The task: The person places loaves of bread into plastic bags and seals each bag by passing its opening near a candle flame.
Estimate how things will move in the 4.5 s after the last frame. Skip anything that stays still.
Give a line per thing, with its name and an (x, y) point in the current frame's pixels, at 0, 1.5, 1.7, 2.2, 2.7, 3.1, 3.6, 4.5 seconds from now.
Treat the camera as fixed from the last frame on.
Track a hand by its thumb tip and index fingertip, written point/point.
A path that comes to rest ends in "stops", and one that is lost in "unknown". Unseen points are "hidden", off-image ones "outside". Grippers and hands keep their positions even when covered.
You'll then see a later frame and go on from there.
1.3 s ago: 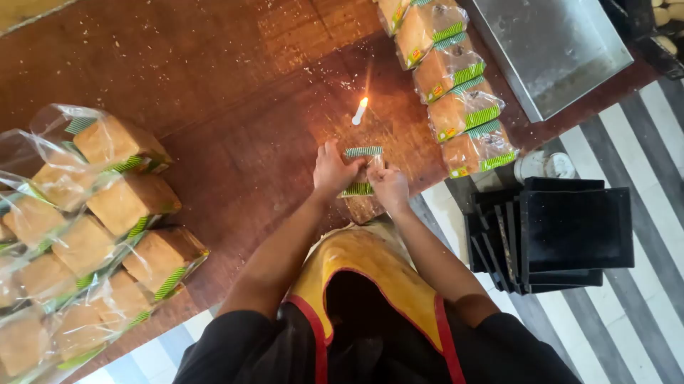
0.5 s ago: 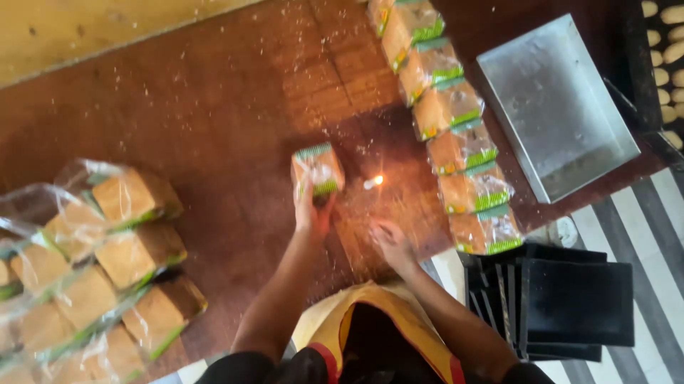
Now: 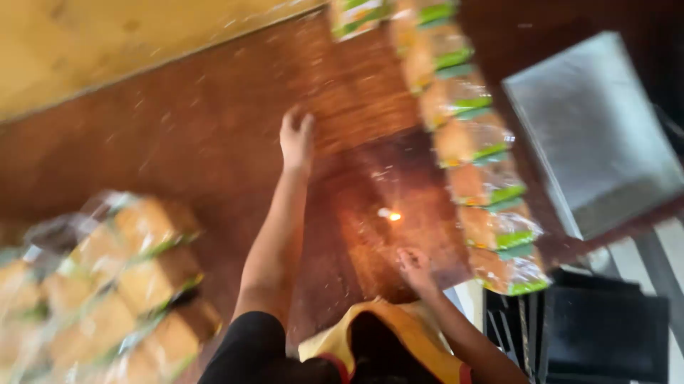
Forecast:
bagged bread loaf with green stripes: (155, 226) (332, 275) (346, 272) (308, 264) (285, 279) (322, 263) (372, 260) (329, 252)
left hand: (307, 116)/(297, 104) (330, 257)/(325, 227) (316, 238)/(315, 240) (297, 240)/(289, 248) (271, 243)/(270, 244) (274, 241)/(276, 239) (325, 256)/(344, 240) (313, 257)/(317, 244)
right hand: (399, 252)/(397, 254) (347, 259)/(368, 229) (335, 265)/(369, 229) (309, 266)/(328, 242) (352, 245)/(359, 238) (356, 236)/(357, 233) (369, 240)/(368, 235) (318, 259)/(318, 229)

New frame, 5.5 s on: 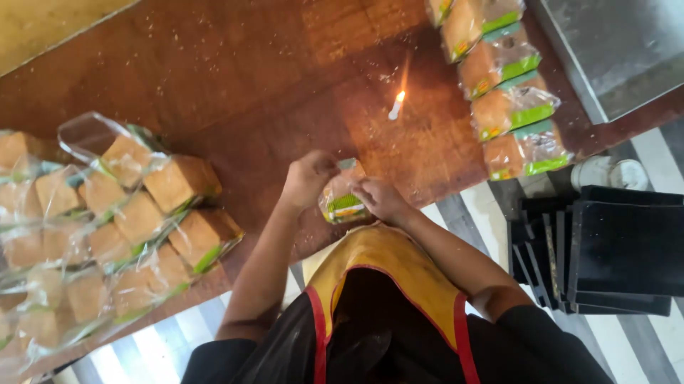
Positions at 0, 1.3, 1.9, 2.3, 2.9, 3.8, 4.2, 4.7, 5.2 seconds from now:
bagged bread loaf with green stripes: (344, 193) (381, 158) (381, 159) (379, 167) (376, 183) (331, 1) outside stops
bagged bread loaf with green stripes: (128, 158) (128, 158) (128, 158) (128, 158) (128, 158) (128, 158) (128, 158) (107, 164) (123, 128)
left hand: (339, 173)/(338, 162) (372, 112)/(374, 121) (374, 115)/(374, 126) (371, 157)/(364, 164) (376, 172)/(349, 148) (313, 35)/(309, 25) (253, 139)/(228, 124) (115, 155)/(97, 163) (78, 129)/(78, 125)
right hand: (350, 194)/(351, 191) (397, 106)/(402, 121) (397, 110)/(403, 129) (392, 152)/(396, 155) (386, 182)/(393, 187) (412, 187)/(408, 183) (393, 185)/(390, 183) (366, 193)/(362, 194) (373, 194)/(370, 192)

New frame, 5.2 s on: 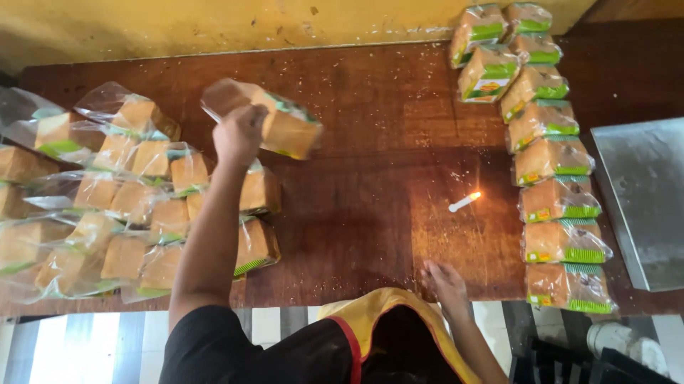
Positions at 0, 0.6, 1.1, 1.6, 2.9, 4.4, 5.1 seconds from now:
bagged bread loaf with green stripes: (280, 126) (423, 257) (409, 241) (429, 243) (463, 234) (490, 235) (487, 235)
left hand: (261, 113)/(261, 110) (426, 249)/(426, 236) (383, 220)/(375, 221) (423, 239)/(439, 224) (447, 257)/(456, 245) (488, 200)/(484, 207) (484, 202)/(479, 207)
right hand: (434, 266)/(429, 263) (432, 253)/(415, 253) (444, 236)/(444, 232) (461, 241)/(459, 236) (456, 254)/(448, 245) (513, 206)/(506, 216) (511, 207)/(503, 217)

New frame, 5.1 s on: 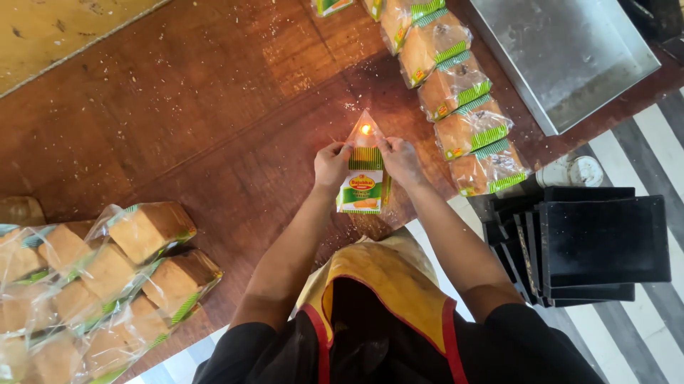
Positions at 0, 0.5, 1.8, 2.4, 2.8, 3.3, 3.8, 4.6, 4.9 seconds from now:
bagged bread loaf with green stripes: (362, 180) (360, 181) (357, 193) (333, 107) (324, 27) stops
bagged bread loaf with green stripes: (152, 231) (152, 231) (152, 231) (152, 231) (152, 231) (117, 227) (147, 224) (309, 211) (306, 215)
left hand: (351, 143)/(353, 148) (350, 145)/(352, 151) (333, 170)/(322, 160) (323, 126)/(313, 114) (311, 112)/(308, 104) (137, 233)/(87, 236) (176, 214)/(178, 214) (270, 207)/(270, 207) (259, 219)/(258, 216)
right hand: (377, 136)/(380, 145) (378, 139)/(381, 149) (369, 192)/(375, 196) (393, 200)/(391, 194) (413, 202)/(409, 202) (355, 200)/(351, 199) (337, 199)/(334, 198) (338, 204)/(340, 190) (334, 198)/(335, 194)

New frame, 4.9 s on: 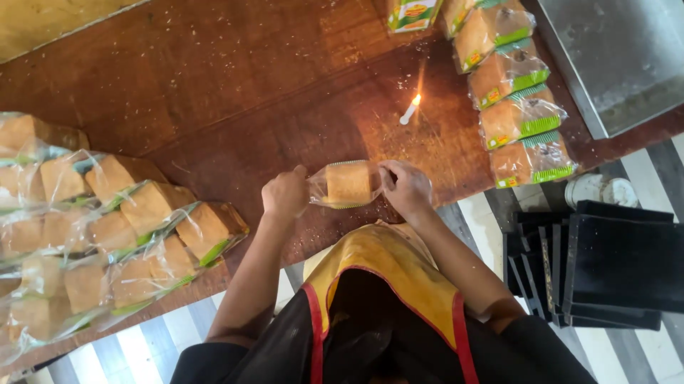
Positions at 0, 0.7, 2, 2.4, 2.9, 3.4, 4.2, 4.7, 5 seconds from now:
bagged bread loaf with green stripes: (348, 183) (340, 194) (353, 172) (360, 170) (394, 161) (408, 145) (402, 153) (392, 177) (387, 188)
left hand: (302, 183)/(300, 180) (340, 208)/(355, 188) (352, 197)/(353, 192) (340, 169)/(342, 165) (381, 145)/(378, 147) (393, 125)/(392, 129) (392, 126)/(391, 131) (389, 178)/(381, 181) (399, 172)/(375, 147)
right hand: (381, 169)/(382, 166) (378, 174)/(372, 168) (363, 196)/(356, 191) (361, 182)/(360, 184) (406, 145)/(400, 151) (419, 121)/(415, 133) (419, 123)/(420, 128) (407, 174)/(412, 173) (401, 180)/(409, 182)

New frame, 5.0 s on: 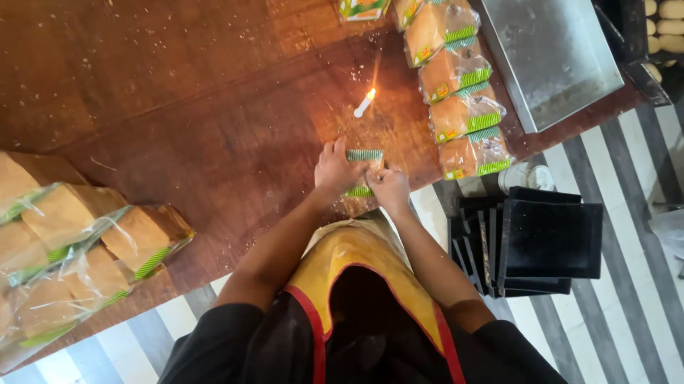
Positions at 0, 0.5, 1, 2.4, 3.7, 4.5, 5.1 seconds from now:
bagged bread loaf with green stripes: (363, 173) (332, 175) (342, 64) (375, 25) stops
bagged bread loaf with green stripes: (147, 239) (147, 239) (147, 239) (140, 229) (207, 211) (205, 219) (226, 214)
left hand: (366, 162)/(343, 136) (324, 181)/(314, 177) (325, 83)/(323, 71) (190, 226)/(183, 223) (166, 217)/(162, 223) (157, 237)/(154, 231) (228, 223)/(241, 186)
right hand: (366, 171)/(374, 174) (345, 178)/(350, 178) (387, 187)/(382, 184) (237, 203)/(234, 193) (247, 184)/(249, 181) stops

